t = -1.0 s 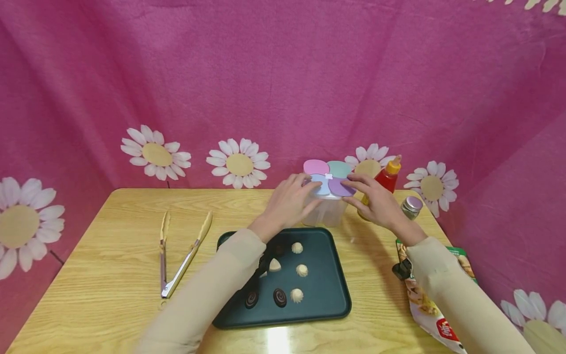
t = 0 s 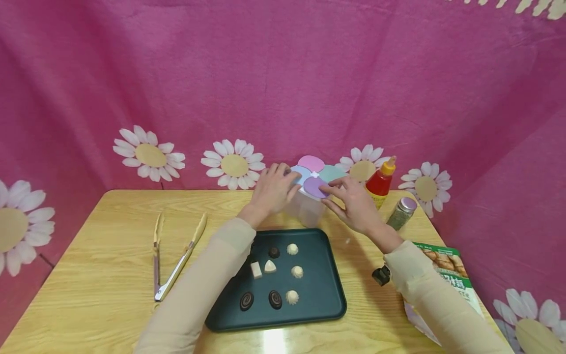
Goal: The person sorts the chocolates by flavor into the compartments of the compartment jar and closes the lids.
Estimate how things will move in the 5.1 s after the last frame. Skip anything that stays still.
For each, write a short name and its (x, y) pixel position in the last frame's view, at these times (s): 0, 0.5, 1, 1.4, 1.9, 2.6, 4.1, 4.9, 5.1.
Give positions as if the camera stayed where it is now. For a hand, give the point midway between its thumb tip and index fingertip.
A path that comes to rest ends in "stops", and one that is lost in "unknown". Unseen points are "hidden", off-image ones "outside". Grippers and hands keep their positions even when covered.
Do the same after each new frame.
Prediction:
left hand: (303, 181) (302, 184) (302, 184) (302, 184) (302, 184) (302, 184) (188, 237) (178, 263) (181, 261)
right hand: (323, 195) (322, 194) (321, 194) (319, 194) (319, 192) (329, 176) stops

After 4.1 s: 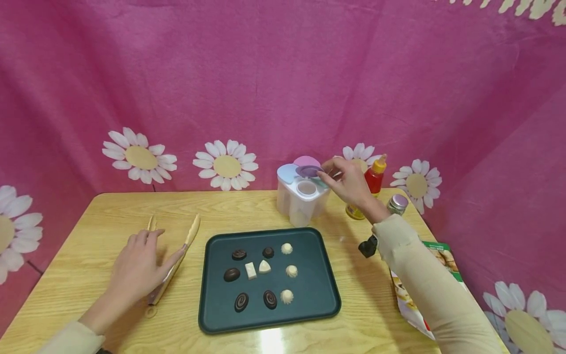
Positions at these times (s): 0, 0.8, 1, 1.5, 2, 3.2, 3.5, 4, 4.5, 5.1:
metal tongs with cream tips: (168, 258) (168, 258) (164, 260) (163, 261) (167, 253) (183, 259) (187, 261) (197, 261) (201, 258) (225, 220)
oval dark chocolate: (239, 255) (239, 255) (239, 255) (239, 255) (239, 255) (239, 255) (239, 255) (238, 254) (243, 250) (268, 212)
left hand: (181, 239) (171, 265) (175, 264) (173, 261) (168, 255) (181, 262) (187, 263) (195, 263) (199, 260) (219, 223)

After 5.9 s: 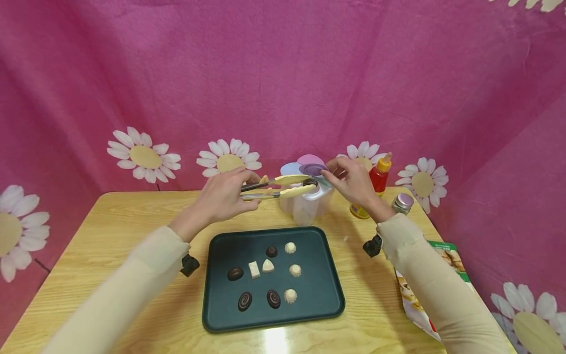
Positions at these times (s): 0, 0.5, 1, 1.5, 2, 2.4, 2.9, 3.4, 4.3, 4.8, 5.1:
metal tongs with cream tips: (272, 189) (274, 187) (249, 204) (234, 233) (231, 249) (235, 248) (235, 243) (235, 246) (241, 205) (262, 192) (271, 188)
oval dark chocolate: (310, 183) (305, 215) stops
round dark chocolate: (272, 252) (272, 252) (272, 252) (272, 252) (272, 252) (272, 252) (272, 252) (271, 246) (278, 199) (301, 188) (309, 183)
left hand: (263, 192) (265, 192) (240, 207) (226, 233) (228, 248) (230, 248) (231, 243) (231, 244) (233, 209) (254, 195) (263, 192)

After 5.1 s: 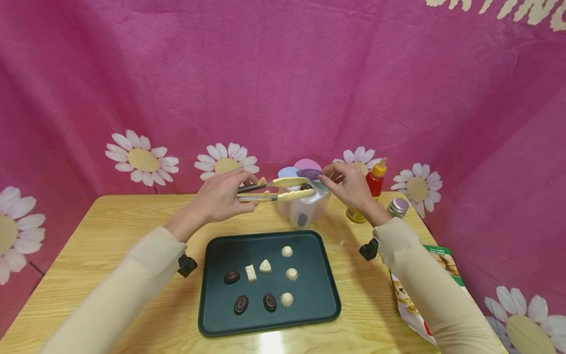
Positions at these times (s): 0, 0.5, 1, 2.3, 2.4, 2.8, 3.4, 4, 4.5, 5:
metal tongs with cream tips: (269, 191) (273, 189) (264, 197) (199, 274) (197, 277) (193, 283) (193, 283) (195, 256) (223, 228) (251, 207)
oval dark chocolate: (232, 277) (232, 277) (232, 277) (232, 277) (232, 277) (232, 277) (232, 277) (237, 248) (263, 220) (288, 201)
left hand: (261, 195) (265, 192) (255, 200) (192, 275) (191, 280) (187, 286) (186, 288) (188, 261) (216, 230) (242, 211)

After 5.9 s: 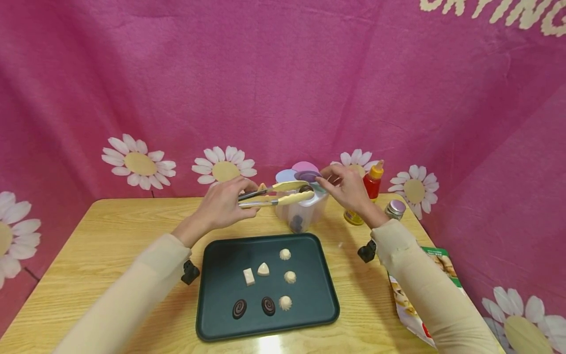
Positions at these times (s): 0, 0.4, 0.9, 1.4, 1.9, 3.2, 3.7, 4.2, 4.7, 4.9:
metal tongs with cream tips: (270, 196) (264, 199) (235, 226) (206, 264) (196, 298) (202, 299) (214, 266) (234, 228) (252, 200) (260, 196)
oval dark chocolate: (306, 189) (300, 212) stops
oval dark chocolate with swirl: (240, 308) (240, 308) (240, 308) (240, 308) (240, 308) (246, 292) (258, 258) (276, 219) (292, 192) (298, 189)
left hand: (262, 200) (256, 202) (225, 230) (198, 266) (189, 303) (196, 303) (209, 269) (226, 232) (244, 204) (251, 201)

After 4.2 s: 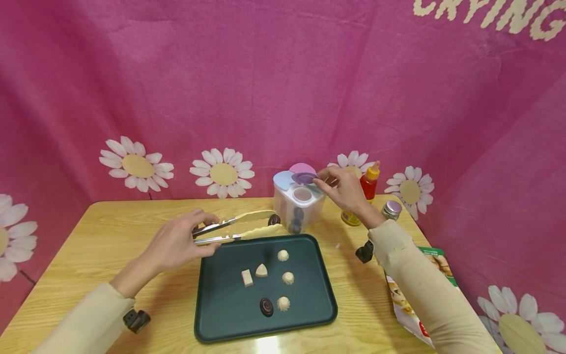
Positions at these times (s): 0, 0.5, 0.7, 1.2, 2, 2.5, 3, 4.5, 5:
metal tongs with cream tips: (233, 229) (250, 201) (258, 197) (267, 197) (249, 213) (232, 252) (225, 294) (223, 291) (229, 253)
oval dark chocolate with swirl: (274, 220) (290, 193) (296, 190) (303, 191) hidden hidden hidden hidden hidden
oval dark chocolate with swirl: (266, 307) (266, 307) (266, 307) (266, 307) (266, 307) (266, 307) (266, 307) (266, 290) (273, 247)
left hand: (224, 233) (242, 206) (249, 202) (259, 200) (241, 216) (224, 253) (219, 293) (217, 290) (223, 254)

